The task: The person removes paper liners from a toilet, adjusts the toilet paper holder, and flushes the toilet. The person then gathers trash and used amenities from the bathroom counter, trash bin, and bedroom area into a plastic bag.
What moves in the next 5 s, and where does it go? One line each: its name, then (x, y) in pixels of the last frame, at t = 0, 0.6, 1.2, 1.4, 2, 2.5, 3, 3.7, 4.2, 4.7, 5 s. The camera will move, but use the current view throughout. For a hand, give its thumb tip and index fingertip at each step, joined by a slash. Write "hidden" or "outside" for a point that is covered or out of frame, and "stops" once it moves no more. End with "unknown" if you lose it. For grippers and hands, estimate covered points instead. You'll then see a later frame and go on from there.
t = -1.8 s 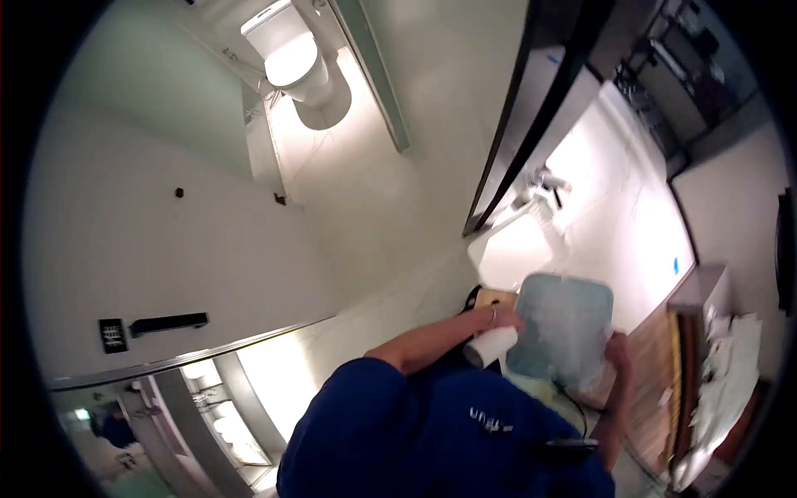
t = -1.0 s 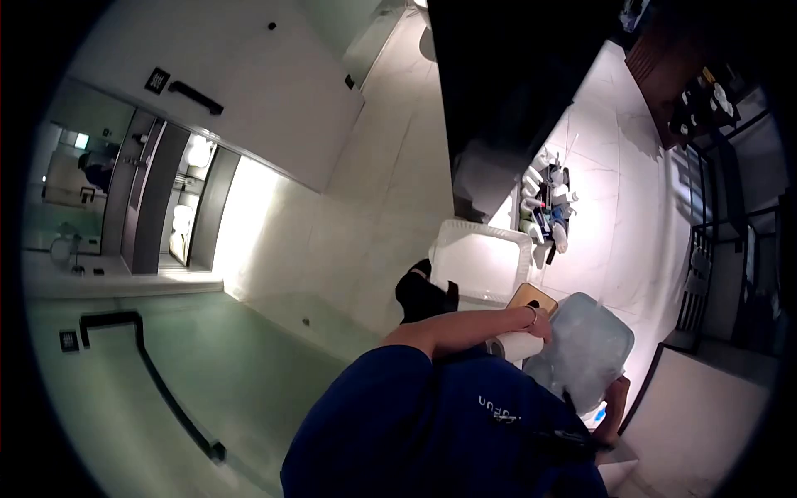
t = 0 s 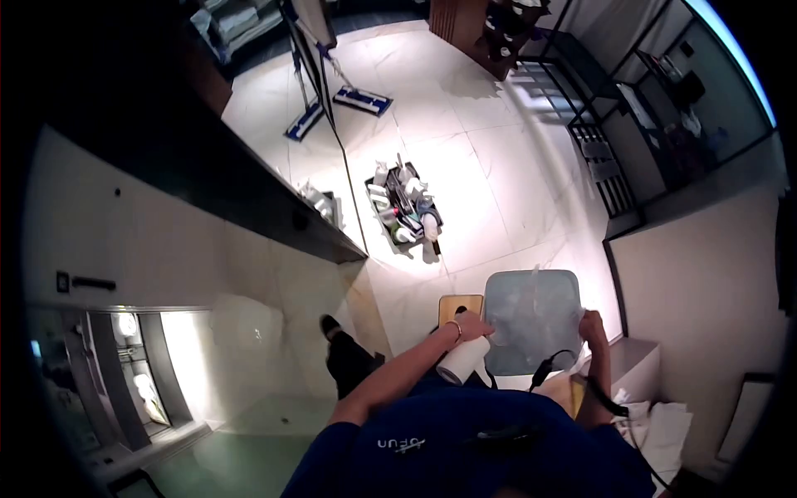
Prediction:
light blue trash bin: (533, 321) (462, 326) (522, 323) (530, 317) (535, 327) stops
clear plastic bag: (538, 324) (460, 330) (544, 320) (550, 313) (550, 323) (565, 328) (569, 329) stops
toilet paper roll: (463, 359) (377, 309) (494, 290) (513, 290) (531, 312) (544, 310) (553, 311) (553, 315) (557, 305) (545, 301) (554, 302)
dark tissue box with wooden lid: (461, 312) (399, 274) (505, 256) (520, 255) (538, 288) (554, 287) (557, 292) (554, 294) (561, 297) (559, 298) (565, 304)
piece of toilet paper: hidden hidden hidden hidden hidden hidden hidden hidden hidden (526, 338) (552, 306)
left hand: (489, 331)/(482, 333) (418, 272)/(416, 296) (518, 274)/(508, 281) (531, 276)/(520, 273) (543, 303)/(537, 301) (556, 304)/(551, 305) (559, 306)/(555, 306) (557, 309)/(549, 310) (558, 304)/(557, 306) (558, 299)/(556, 302) (563, 304)/(563, 308)
right hand: (578, 316)/(573, 315) (516, 340)/(513, 333) (570, 332)/(569, 332) (571, 328)/(570, 329) (554, 345)/(557, 348) (570, 358)/(574, 361) (567, 309)/(552, 311) (561, 308)/(557, 317) (558, 318)/(557, 316) (524, 353)/(527, 350) (558, 311)/(554, 312)

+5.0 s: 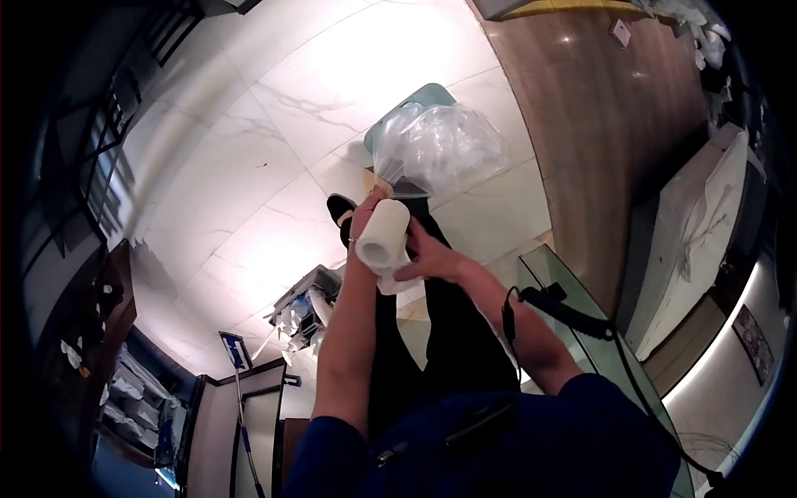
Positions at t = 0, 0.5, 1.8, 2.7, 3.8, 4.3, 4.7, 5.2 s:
clear plastic bag: (438, 147) (439, 145) (421, 189) (190, 219) (211, 232) (212, 225) (218, 227) (217, 221)
toilet paper roll: (382, 235) (394, 225) (331, 364) (206, 293) (212, 316) (202, 303) (210, 311) (211, 315)
dark tissue box with wooden lid: (379, 186) (364, 178) (310, 242) (188, 263) (204, 283) (195, 272) (201, 277) (203, 279)
piece of toilet paper: (396, 279) (418, 276) (517, 202) (269, 163) (265, 164) (275, 161) (271, 166) (252, 172)
left hand: (377, 187)/(389, 196) (373, 176)/(375, 183) (305, 280)/(308, 304) (181, 282)/(187, 279) (200, 300)/(192, 299) (183, 287)/(189, 281) (188, 296)/(192, 290) (190, 294)/(194, 287)
right hand: (405, 280)/(402, 225) (406, 265)/(404, 258) (507, 212)/(508, 191) (275, 166)/(273, 160) (267, 168)/(268, 166) (274, 159)/(272, 156) (273, 163)/(273, 159) (256, 170)/(254, 169)

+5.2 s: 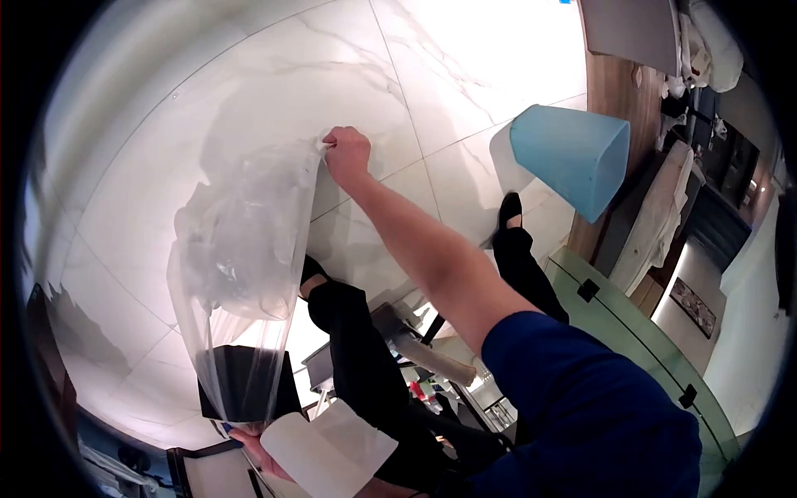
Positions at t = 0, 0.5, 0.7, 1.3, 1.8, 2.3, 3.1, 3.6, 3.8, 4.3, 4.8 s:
clear plastic bag: (244, 249) (241, 256) (236, 256) (235, 263) (235, 259) (238, 262) (198, 305) outside hidden (714, 55) (674, 1)
toilet paper roll: (318, 457) (305, 455) (306, 457) (312, 455) (314, 457) (308, 455) (311, 461) outside (680, 438) (758, 158) hidden
dark tissue box with wooden lid: (247, 387) (246, 388) (251, 389) (258, 386) (258, 386) (258, 387) (229, 402) outside (650, 485) hidden hidden
piece of toilet paper: (323, 147) (370, 135) (353, 130) (353, 169) (360, 137) (304, 166) (311, 225) (466, 383) (641, 200) hidden hidden
left hand: (237, 430)/(233, 410) (227, 447)/(222, 415) (228, 447)/(222, 417) (233, 445)/(227, 416) (234, 444)/(231, 417) (233, 441)/(231, 415) (233, 454)/(236, 437) outside (711, 389)/(695, 398) unknown
right hand: (333, 144)/(329, 141) (373, 131)/(364, 124) (360, 132)/(351, 122) (361, 159)/(350, 155) (368, 140)/(366, 132) (316, 168)/(307, 162) (329, 214)/(314, 207) (489, 353)/(474, 368) (587, 221)/(578, 186) (698, 92)/(695, 90) (648, 81)/(644, 76)

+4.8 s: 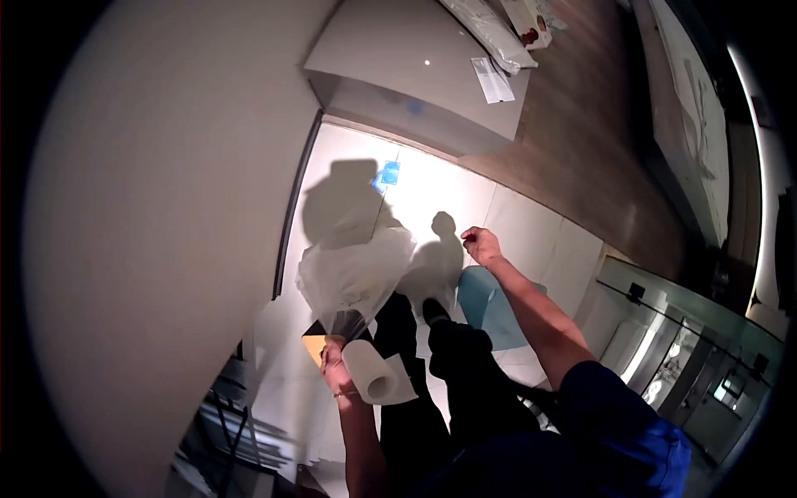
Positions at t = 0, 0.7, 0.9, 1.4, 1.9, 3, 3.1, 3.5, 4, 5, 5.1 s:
clear plastic bag: (355, 276) (344, 252) (341, 249) (352, 224) (393, 157) (385, 107) (375, 93) (369, 81) (393, 85) (421, 146) (425, 122)
toilet paper roll: (371, 372) (335, 341) (346, 342) (358, 337) (397, 289) (412, 251) (408, 238) (431, 216) (474, 202) (479, 269) (483, 262)
dark tissue box with wooden lid: (331, 340) (316, 310) (321, 312) (327, 281) (348, 217) (344, 173) (341, 157) (350, 142) (365, 141) (392, 240) (391, 233)
blue wrapper: (387, 176) (387, 176) (393, 181) (402, 176) (420, 167) (403, 111) (402, 101) (410, 99) (419, 96) (391, 187) (412, 154)
small white packet: (492, 80) (492, 80) (492, 80) (492, 80) (476, 79) (434, 62) hidden hidden hidden hidden hidden
left hand: (331, 341)/(341, 347) (297, 315)/(308, 314) (303, 319)/(315, 318) (329, 293)/(328, 294) (363, 235)/(360, 247) (333, 183)/(359, 194) (335, 169)/(361, 182) (354, 152)/(375, 169) (362, 154)/(370, 157) (413, 236)/(425, 250) (421, 229)/(430, 244)
right hand: (466, 242)/(462, 238) (384, 170)/(379, 166) (390, 169)/(386, 165) (381, 220)/(373, 210) (488, 72)/(503, 68) (447, 47)/(445, 40) (439, 81)/(433, 73) (414, 144)/(403, 136) (433, 26)/(429, 26) (414, 113)/(418, 109) (396, 89)/(404, 87)

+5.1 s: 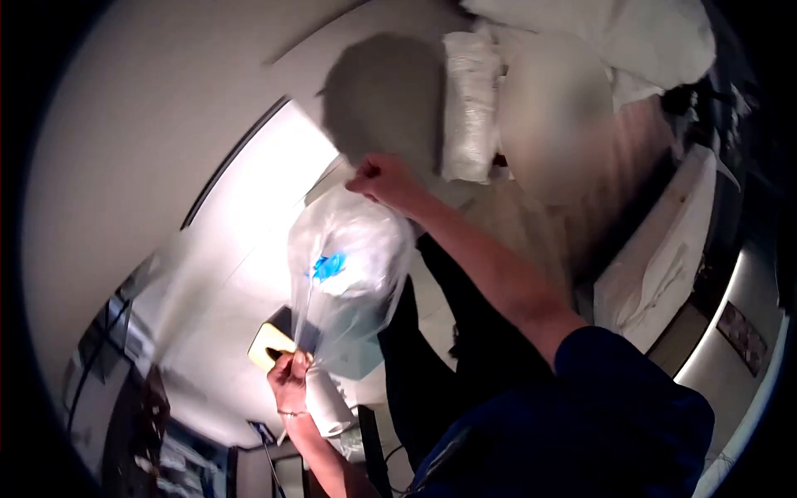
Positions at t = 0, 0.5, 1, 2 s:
clear plastic bag: (350, 259) (360, 244) (374, 275) (331, 274)
toilet paper roll: (327, 401) (351, 408) (356, 411) hidden
dark tissue box with wooden lid: (280, 344) (302, 326) (305, 329) (291, 332)
blue wrapper: (329, 266) (344, 236) (374, 242) (345, 232)
white and yellow snack box: (587, 169) (587, 169) (508, 166) (347, 267)
left hand: (300, 355)/(304, 363) (306, 353)/(312, 361) (308, 355)/(318, 352) (306, 356)/(315, 359)
right hand: (349, 197)/(360, 193) (496, 156)/(523, 139) (520, 214)/(526, 155) (365, 277)/(363, 266)

